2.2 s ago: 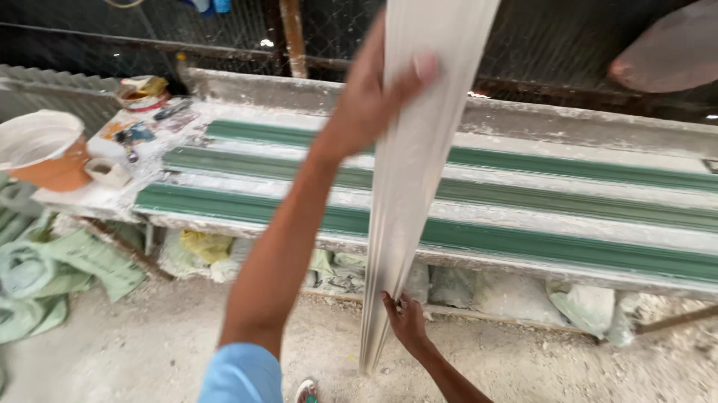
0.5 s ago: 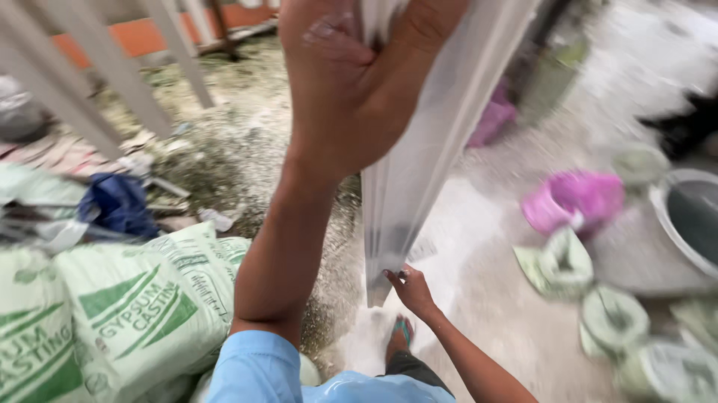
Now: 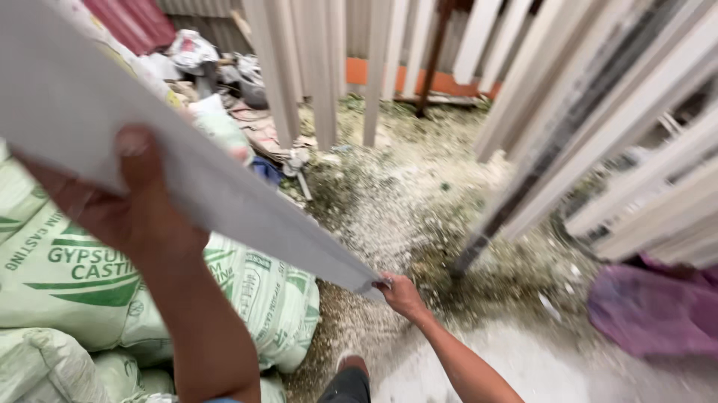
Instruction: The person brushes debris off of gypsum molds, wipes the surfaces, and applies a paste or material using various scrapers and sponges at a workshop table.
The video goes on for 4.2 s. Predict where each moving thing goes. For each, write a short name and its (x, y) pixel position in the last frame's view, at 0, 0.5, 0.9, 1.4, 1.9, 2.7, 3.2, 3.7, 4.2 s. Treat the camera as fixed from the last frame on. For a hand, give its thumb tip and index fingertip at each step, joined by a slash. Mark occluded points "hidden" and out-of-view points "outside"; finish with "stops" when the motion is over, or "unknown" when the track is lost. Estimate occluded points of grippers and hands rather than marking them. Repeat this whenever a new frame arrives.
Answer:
long white gypsum cornice: (196, 185) (254, 60) (392, 17) outside outside outside outside (411, 23) (411, 23)
left hand: (147, 150)/(34, 122) outside outside outside outside outside outside (364, 143)/(354, 153) (369, 151)/(366, 155)
right hand: (375, 289)/(374, 285) (388, 182)/(384, 181) (405, 114)/(404, 119) (402, 20)/(403, 28) outside outside outside (413, 153)/(420, 163) (402, 150)/(399, 155)

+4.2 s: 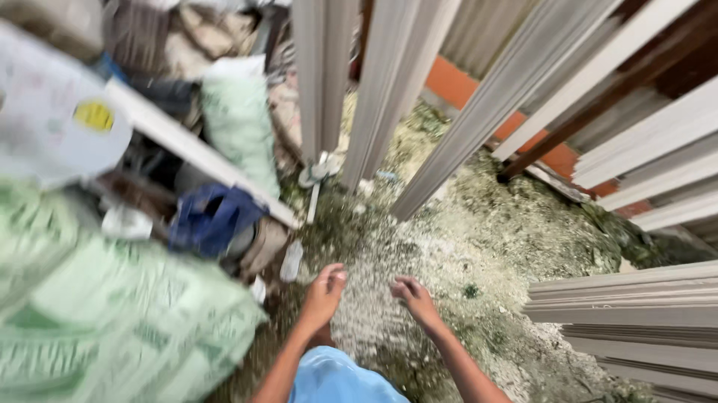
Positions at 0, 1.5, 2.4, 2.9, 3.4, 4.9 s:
left hand: (341, 284)/(342, 275) outside unknown
right hand: (399, 292)/(396, 287) outside unknown

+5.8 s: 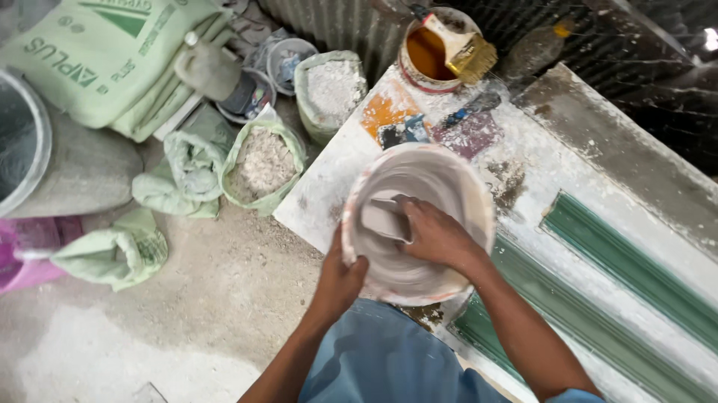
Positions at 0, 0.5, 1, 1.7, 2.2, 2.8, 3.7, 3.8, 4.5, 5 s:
plaster-coated orange bucket: (417, 224) (580, 206) (683, 262) (683, 250) stops
small plaster-coated scoop: (385, 218) (531, 210) hidden hidden hidden hidden hidden hidden hidden hidden
flat orange scraper: (387, 110) (387, 110) (386, 113) (402, 87) (387, 115) stops
putty knife with purple and yellow handle: (390, 135) (390, 135) (390, 135) (406, 155) (476, 263) (398, 240) (466, 299) (449, 277) (458, 245) (485, 237)
left hand: (363, 262)/(345, 218) (520, 226)/(515, 179) (367, 138)/(356, 136) (390, 92)/(377, 85) (387, 174)/(371, 162) (407, 259)/(409, 249) (466, 309)/(470, 299) (449, 283)/(454, 272) (452, 259)/(457, 253) (470, 247)/(479, 241)
right hand: (391, 253)/(407, 204) (582, 271)/(592, 263) (687, 317)/(681, 307) (390, 196)/(406, 169) (480, 299)/(479, 278) (412, 272)/(410, 256) (475, 324)/(470, 304) (457, 293)/(453, 276) (468, 273)/(466, 261) (481, 257)/(479, 251)

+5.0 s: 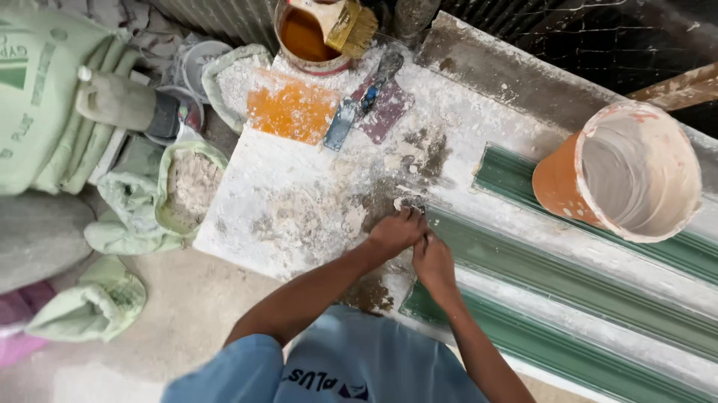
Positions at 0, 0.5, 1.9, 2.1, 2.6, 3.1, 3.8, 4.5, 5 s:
flat orange scraper: (292, 107) (292, 107) (406, 166) (402, 143) (390, 162) (378, 155) (383, 185) (336, 188) (293, 159)
putty knife with purple and yellow handle: (416, 218) (430, 201) (485, 198) (485, 201) (488, 199) stops
small flat blue scraper: (340, 124) (340, 124) (340, 124) (340, 124) (346, 141) (322, 111) stops
putty knife with blue and black handle: (379, 81) (379, 81) (379, 81) (379, 81) (390, 105) (377, 75) stops
left hand: (407, 231)/(414, 222) (389, 185)/(400, 170) (430, 166)/(427, 159) (428, 156)/(424, 150) (398, 166)/(397, 163) (377, 167)/(377, 165) (394, 202)/(400, 201) (344, 198)/(353, 201) (298, 174)/(313, 166)
right hand: (417, 240)/(419, 232) (439, 219)/(440, 211) (492, 236)/(505, 222) stops

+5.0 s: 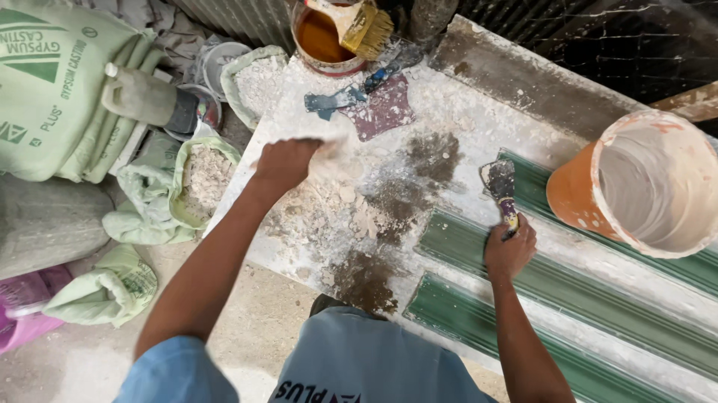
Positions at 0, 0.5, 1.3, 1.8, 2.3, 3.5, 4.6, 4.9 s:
flat orange scraper: (305, 151) (352, 160) (384, 183) (405, 172) (391, 154) (380, 191) (311, 288) (244, 222)
left hand: (310, 165)/(325, 159) (356, 178)/(371, 170) (401, 205)/(404, 194) (417, 208)/(422, 196) (412, 166)/(409, 162) (385, 221)/(398, 212) (332, 272)/(323, 256) (272, 214)/(268, 197)

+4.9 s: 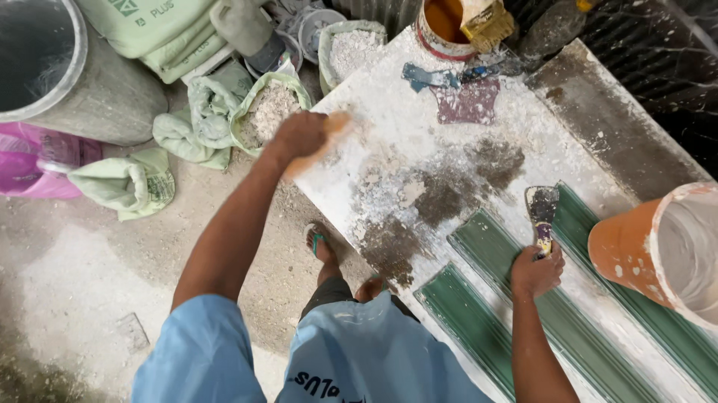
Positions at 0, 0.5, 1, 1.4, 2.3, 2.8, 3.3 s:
flat orange scraper: (317, 143) (321, 125) (322, 177) (272, 85) (409, 68) (414, 73) (414, 73)
putty knife with purple and yellow handle: (542, 221) (545, 220) (545, 219) (543, 220) (537, 223) (511, 199) (443, 100)
left hand: (339, 151)/(340, 137) (326, 117)/(327, 120) (335, 159)/(339, 164) (284, 84)/(280, 79) (393, 83)/(380, 83) (525, 222)/(513, 215) (458, 124)/(465, 101)
right hand: (541, 256)/(557, 248) (544, 252)/(557, 248) (545, 250)/(558, 246) (541, 253)/(555, 249) (531, 257)/(549, 251) (498, 243)/(514, 239) (674, 318)/(664, 326)

